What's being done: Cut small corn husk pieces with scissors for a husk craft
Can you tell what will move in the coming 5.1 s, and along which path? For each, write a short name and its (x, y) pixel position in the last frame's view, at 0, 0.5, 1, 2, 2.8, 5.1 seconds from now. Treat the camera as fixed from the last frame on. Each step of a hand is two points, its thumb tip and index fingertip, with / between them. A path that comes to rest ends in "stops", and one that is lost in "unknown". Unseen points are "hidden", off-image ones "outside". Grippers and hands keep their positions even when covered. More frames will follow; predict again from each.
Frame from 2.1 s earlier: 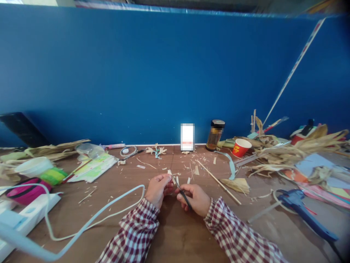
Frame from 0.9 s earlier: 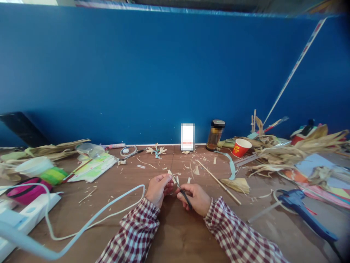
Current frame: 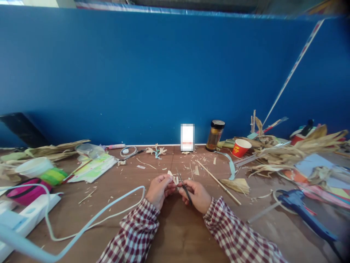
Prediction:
black-handled scissors: (185, 188) (190, 182) (190, 181) (191, 181) (191, 180) hidden
small pale corn husk strip: (171, 175) (180, 182) (180, 184) (180, 180) (179, 178) (169, 175)
left hand: (175, 175)/(172, 179) (182, 183)/(179, 182) (183, 186)/(182, 185) (178, 177)/(177, 174) (183, 182)/(182, 185) (167, 180)/(167, 180)
right hand: (179, 190)/(177, 187) (182, 185)/(184, 174) stops

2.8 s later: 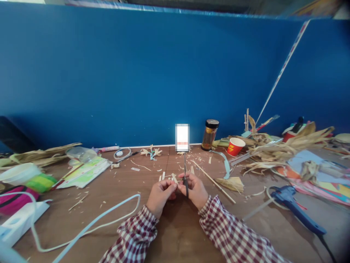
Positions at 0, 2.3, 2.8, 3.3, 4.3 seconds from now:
small pale corn husk strip: (174, 179) (164, 176) stops
left hand: (177, 183)/(177, 186) (162, 182)/(162, 181) (160, 179)/(161, 179) (160, 184)/(159, 187) (156, 184)/(155, 186)

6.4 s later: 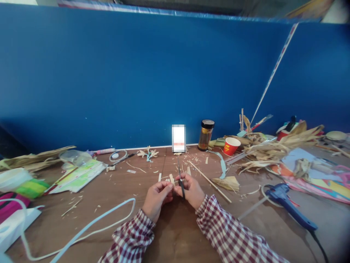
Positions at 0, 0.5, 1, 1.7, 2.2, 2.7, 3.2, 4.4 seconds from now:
black-handled scissors: (182, 183) (180, 184) (175, 193) stops
small pale corn husk strip: (173, 184) (172, 182) (160, 174) stops
left hand: (173, 185)/(173, 186) (174, 185)/(173, 189) (164, 178)/(164, 180) stops
right hand: (173, 190)/(177, 180) (172, 192)/(177, 181) (170, 195)/(168, 192) (169, 198)/(167, 197) stops

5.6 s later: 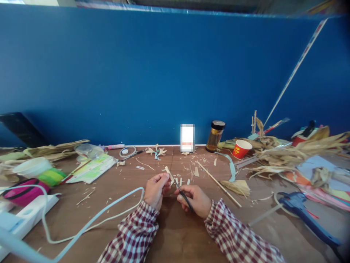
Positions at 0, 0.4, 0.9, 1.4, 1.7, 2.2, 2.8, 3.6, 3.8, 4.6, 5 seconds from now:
black-handled scissors: (182, 193) (182, 193) (182, 193) (182, 193) (182, 193) (182, 193) (182, 193) (183, 192) (183, 192) (189, 187) (197, 173)
left hand: (171, 174)/(170, 176) (172, 174)/(171, 177) (173, 175)/(172, 178) (173, 175)/(172, 178) (173, 175)/(172, 177) (173, 175)/(173, 178) (174, 176)/(174, 180) (174, 176)/(174, 180) (175, 176)/(174, 180) (170, 174)/(168, 176) (164, 176)/(162, 175)
right hand: (177, 197)/(175, 196) (177, 197)/(176, 196) (178, 196)/(176, 196) (178, 196)/(176, 195) (178, 196)/(176, 195) (177, 196)/(176, 196) (177, 195)/(176, 194) (178, 194)/(176, 194) (178, 194)/(176, 194) (184, 186)/(183, 178) (195, 177)/(197, 171)

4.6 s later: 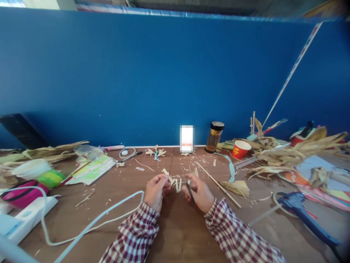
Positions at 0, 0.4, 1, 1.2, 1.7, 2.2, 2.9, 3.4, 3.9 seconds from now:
black-handled scissors: (188, 188) (197, 174) (194, 176) (193, 176) (192, 176) (194, 178) (187, 185) (190, 183) (190, 183)
small pale corn husk strip: hidden (172, 184) (172, 184) (172, 184) (172, 184) (186, 184) (181, 183) (182, 178) (181, 177)
left hand: (169, 175)/(168, 177) (164, 177)/(162, 176) (167, 182)/(166, 182) (166, 182)/(165, 183) (165, 179)/(165, 180) (190, 184)/(185, 181) (181, 179)/(180, 178) (183, 182)/(182, 181) (184, 182)/(182, 184)
right hand: (183, 187)/(183, 179) (194, 178)/(196, 172) (192, 179)/(194, 174) (191, 180)/(193, 175) (190, 180)/(192, 175) (188, 180)/(192, 172) (182, 191)/(185, 180) (183, 187)/(187, 178) (182, 187)/(187, 179)

